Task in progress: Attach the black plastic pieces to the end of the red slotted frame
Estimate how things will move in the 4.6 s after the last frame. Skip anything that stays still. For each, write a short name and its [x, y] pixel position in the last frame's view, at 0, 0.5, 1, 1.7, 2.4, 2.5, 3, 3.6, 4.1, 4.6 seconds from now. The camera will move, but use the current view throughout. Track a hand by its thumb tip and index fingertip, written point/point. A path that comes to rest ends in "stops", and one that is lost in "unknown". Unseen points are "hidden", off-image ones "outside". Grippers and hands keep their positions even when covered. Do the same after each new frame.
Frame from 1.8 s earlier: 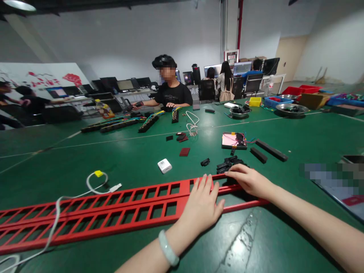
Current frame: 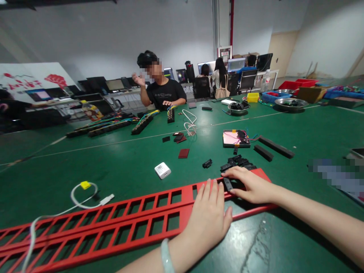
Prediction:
right hand: [233, 193]/[223, 177] [232, 191]/[223, 176] [232, 192]/[222, 176] [231, 190]/[220, 185] [225, 188]/[219, 173] [225, 188]/[219, 173] [225, 188]/[221, 172] [227, 185]/[223, 174] [227, 186]/[225, 176] [232, 180]/[224, 174]

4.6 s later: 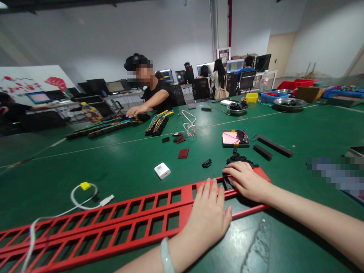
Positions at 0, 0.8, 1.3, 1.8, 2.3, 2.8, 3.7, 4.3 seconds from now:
small black plastic piece: hidden [231, 170] [231, 176] [231, 179] [231, 181] [231, 182] [230, 183] [228, 185]
right hand: [231, 179]/[223, 174] [232, 177]/[226, 163] [234, 182]/[227, 170] [232, 186]/[226, 172] [232, 188]/[226, 175] [231, 189]/[226, 178] [231, 191]/[224, 182] [231, 185]/[224, 179]

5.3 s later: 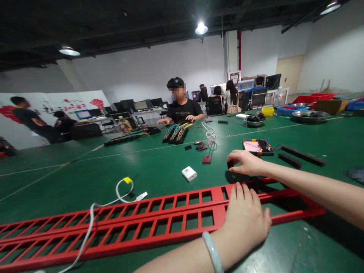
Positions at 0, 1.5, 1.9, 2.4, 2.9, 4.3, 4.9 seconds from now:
small black plastic piece: [232, 163] [267, 179] stops
left hand: [269, 212]/[254, 190] [264, 205]/[253, 187] [263, 205]/[253, 187] [264, 206]/[253, 187] [266, 206]/[254, 188] [266, 207]/[254, 188] [262, 204]/[253, 187]
right hand: [233, 170]/[228, 165] [274, 186]/[260, 173] [274, 187]/[260, 174] [273, 186]/[261, 176] [265, 173]/[257, 167] [273, 168]/[264, 162] [272, 167]/[263, 158]

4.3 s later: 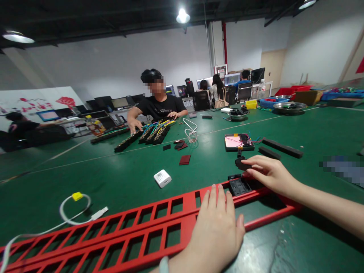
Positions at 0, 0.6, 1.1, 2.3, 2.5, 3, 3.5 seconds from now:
small black plastic piece: [244, 165] [245, 162] [249, 173] [252, 178] [252, 178] [250, 180] [250, 182]
left hand: [242, 218]/[230, 194] [237, 215]/[229, 194] [237, 215]/[232, 191] [234, 202]/[230, 181] [238, 198]/[229, 180] [240, 200]/[228, 182] [240, 203]/[229, 184]
right hand: [250, 171]/[241, 165] [249, 169]/[240, 159] [246, 181]/[238, 165] [253, 188]/[245, 175] [253, 186]/[246, 175] [253, 188]/[247, 178] [253, 188]/[245, 179]

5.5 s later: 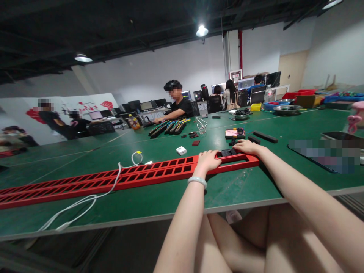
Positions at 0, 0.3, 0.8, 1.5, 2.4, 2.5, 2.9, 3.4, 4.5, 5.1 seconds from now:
small black plastic piece: hidden hidden [238, 142] [239, 141] [237, 147] [237, 147] [237, 149] [236, 149] [236, 149] [234, 152]
right hand: [234, 146]/[234, 147] [235, 143]/[235, 145] [237, 142]/[234, 142] [240, 150]/[234, 137] [240, 153]/[233, 143] [240, 153]/[232, 143] [239, 153]/[232, 145] [238, 154]/[232, 147] [240, 151]/[232, 146] [237, 151]/[230, 146]

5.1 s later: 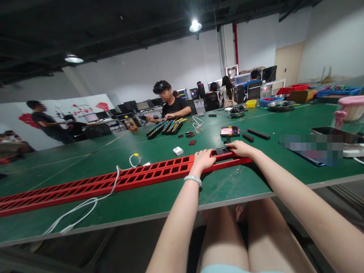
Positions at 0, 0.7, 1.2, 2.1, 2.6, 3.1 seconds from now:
small black plastic piece: hidden [223, 141] [224, 135] [223, 152] [223, 157] [221, 158]
left hand: [216, 157]/[213, 151] [215, 160]/[212, 153] [214, 161]/[213, 154] [213, 157]/[211, 153] [209, 157]/[204, 155] unknown
right hand: [231, 149]/[225, 144] [221, 143]/[222, 141] [223, 141]/[221, 139] [223, 158]/[218, 152] [224, 162]/[219, 155] [224, 163]/[219, 157]

